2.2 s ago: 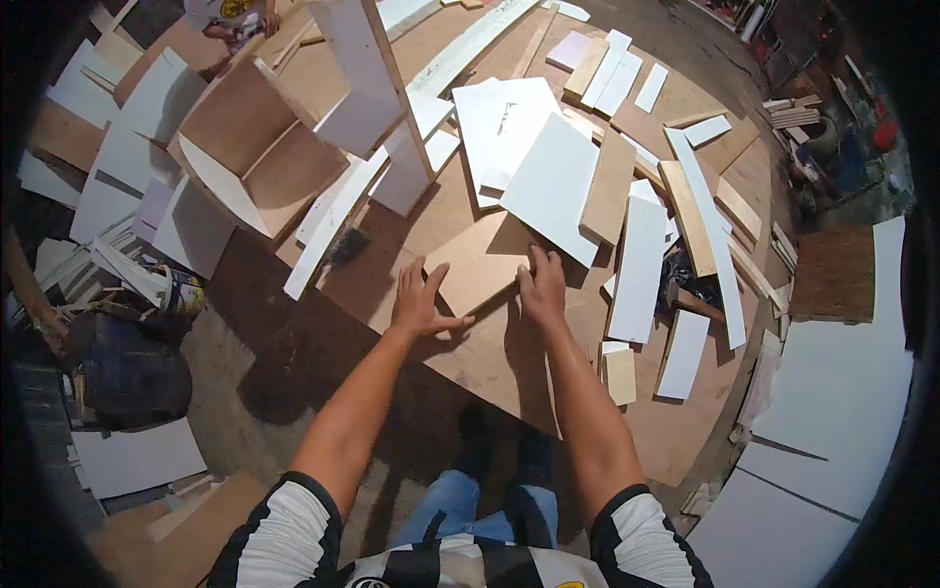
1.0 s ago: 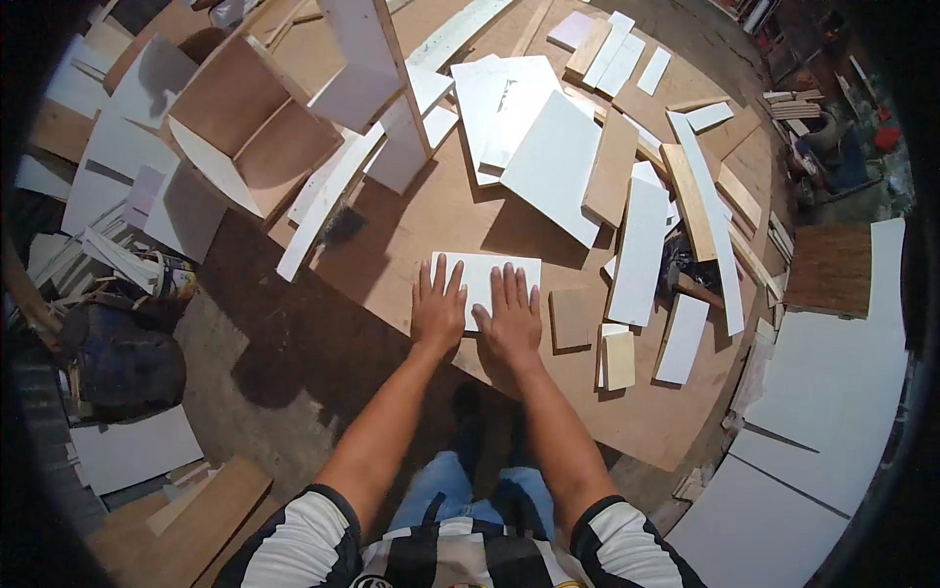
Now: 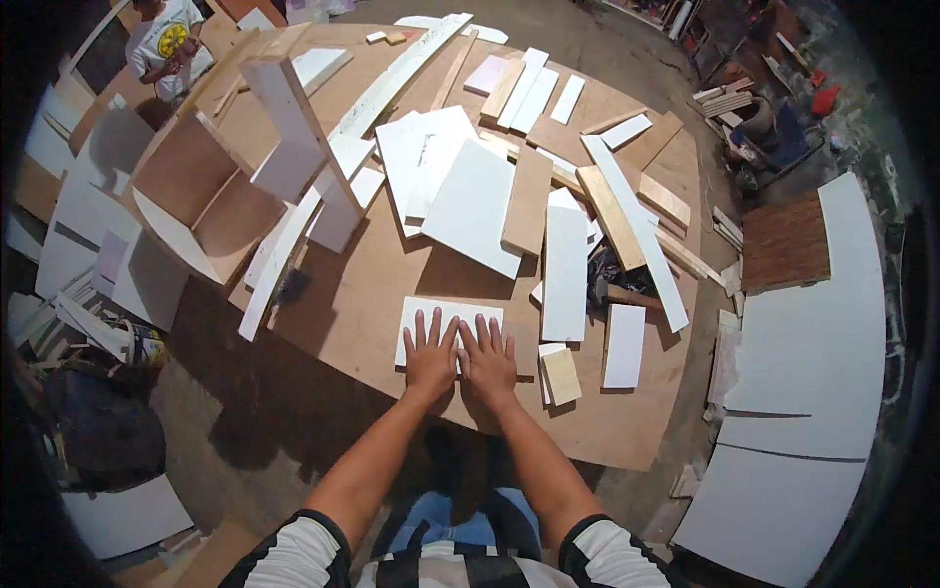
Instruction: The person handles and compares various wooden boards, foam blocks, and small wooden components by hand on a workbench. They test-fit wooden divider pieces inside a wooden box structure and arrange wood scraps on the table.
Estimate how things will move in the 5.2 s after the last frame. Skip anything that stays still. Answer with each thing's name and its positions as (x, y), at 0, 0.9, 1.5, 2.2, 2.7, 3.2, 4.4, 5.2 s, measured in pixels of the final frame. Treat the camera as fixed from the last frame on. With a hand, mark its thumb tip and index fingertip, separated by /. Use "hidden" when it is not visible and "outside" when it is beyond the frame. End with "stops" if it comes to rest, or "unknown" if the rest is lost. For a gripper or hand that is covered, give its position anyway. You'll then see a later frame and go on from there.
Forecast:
long white laminated strip: (639, 228) (639, 228) (636, 215) (643, 182) stops
thick pale wooden plank: (611, 216) (611, 216) (610, 217) (596, 207) (593, 181) (605, 176) (586, 185) (560, 170)
plywood jig with round holes: hidden hidden (687, 282) (687, 282) (654, 264) (659, 254) (639, 267) (628, 274)
long thin wooden stick: (668, 247) (668, 247) (668, 247) (668, 247) (668, 247) (668, 247) (668, 247) (640, 227)
left hand: (456, 346)/(456, 319) (559, 344)/(556, 324) (627, 255)/(607, 256) (609, 216)/(592, 225) (607, 198)/(590, 181) (642, 213)/(628, 212) (626, 233)/(618, 213) (586, 227)/(586, 203)
right hand: (461, 351)/(467, 321) (561, 345)/(573, 328) (654, 292)/(668, 265) (674, 232)/(678, 212) (658, 255)/(661, 249) (678, 247)/(679, 245) (656, 241)/(662, 237) (690, 259)/(694, 259)

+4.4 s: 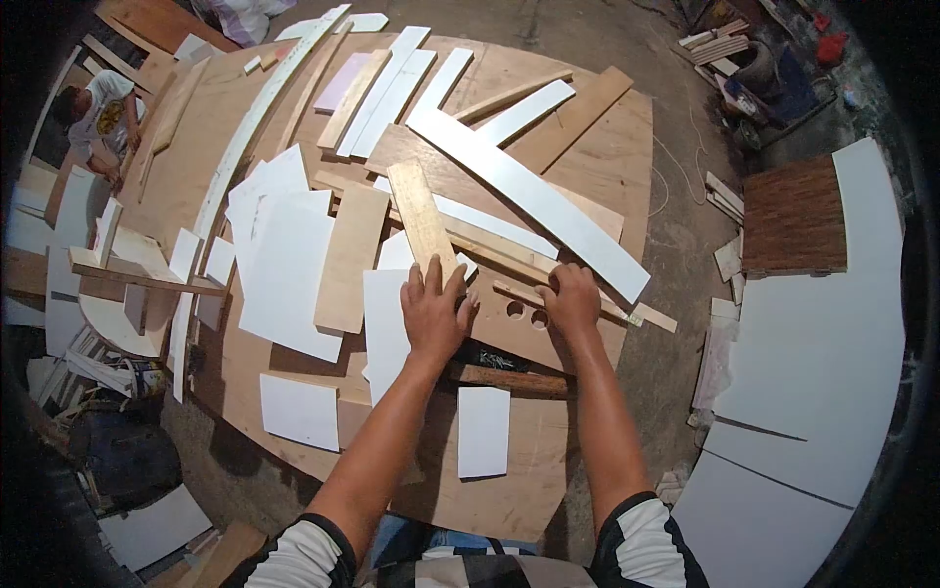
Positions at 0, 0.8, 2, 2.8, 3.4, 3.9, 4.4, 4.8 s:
long white laminated strip: (532, 197) (532, 197) (532, 197) (485, 204) stops
thick pale wooden plank: (423, 228) (400, 205) (371, 205) stops
narrow wooden batten with white face: (513, 96) (513, 96) (513, 96) (513, 96) (501, 102) (509, 105) (477, 217) (493, 332)
long thin wooden stick: (492, 256) (505, 279) (507, 265) (494, 267) stops
left hand: (473, 297)/(460, 268) (422, 289)/(416, 258) (460, 289)/(444, 263) (485, 251)/(468, 218) (470, 225)/(459, 203) (438, 150)/(435, 139) (460, 193)/(478, 205) (452, 401)/(455, 383)
right hand: (543, 290)/(555, 282) (595, 317)/(608, 313) (533, 289)/(543, 275) (535, 251)/(532, 233) (439, 145)/(441, 124) (448, 124)/(458, 125) (493, 324)/(500, 288) (440, 372)/(462, 334)

